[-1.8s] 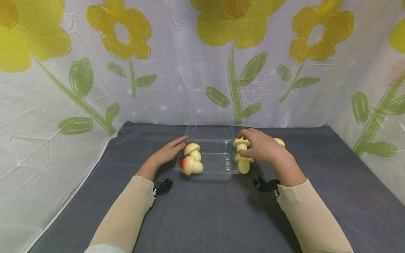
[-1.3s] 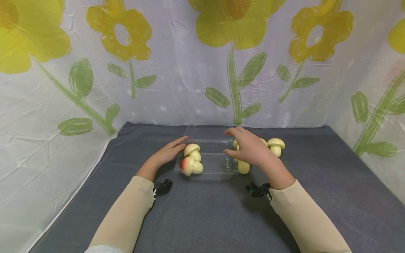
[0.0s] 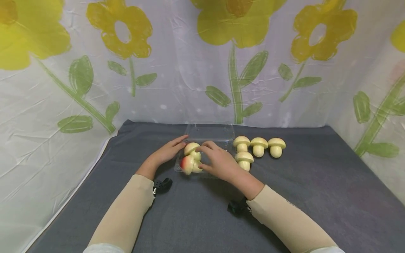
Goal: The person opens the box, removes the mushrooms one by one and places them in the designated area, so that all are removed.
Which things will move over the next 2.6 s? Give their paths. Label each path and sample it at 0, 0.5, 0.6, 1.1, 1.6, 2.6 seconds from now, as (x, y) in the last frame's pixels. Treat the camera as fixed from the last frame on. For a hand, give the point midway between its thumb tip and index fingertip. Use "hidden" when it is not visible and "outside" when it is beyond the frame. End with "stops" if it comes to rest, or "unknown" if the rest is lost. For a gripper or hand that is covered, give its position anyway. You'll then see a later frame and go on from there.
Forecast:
cream toy mushroom with red-tipped cap: (191, 165) (192, 165) (193, 166) (200, 168) (204, 166) (219, 147)
right hand: (193, 159) (190, 165) (191, 165) (194, 165) (198, 162) (214, 143)

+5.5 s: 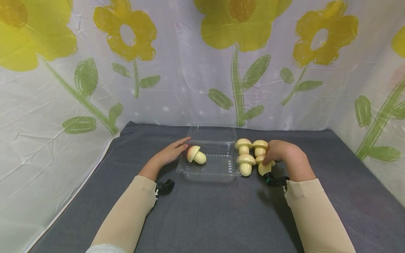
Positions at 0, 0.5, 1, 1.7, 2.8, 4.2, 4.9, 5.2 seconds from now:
cream toy mushroom with red-tipped cap: (196, 155) (196, 155) (196, 155) (196, 155) (195, 156) (203, 168) (218, 155) (225, 151)
right hand: (263, 161) (251, 148) (231, 141) (212, 147) (193, 158) (198, 163) (214, 150) (220, 147)

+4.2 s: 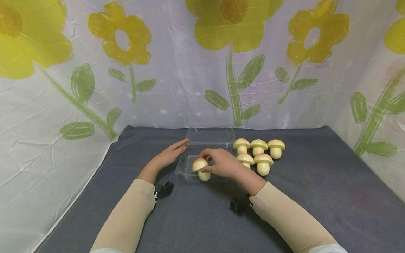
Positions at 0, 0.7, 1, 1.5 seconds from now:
cream toy mushroom with red-tipped cap: (202, 169) (216, 155) (223, 152) (244, 146)
right hand: (196, 164) (211, 150) (217, 148) (238, 143)

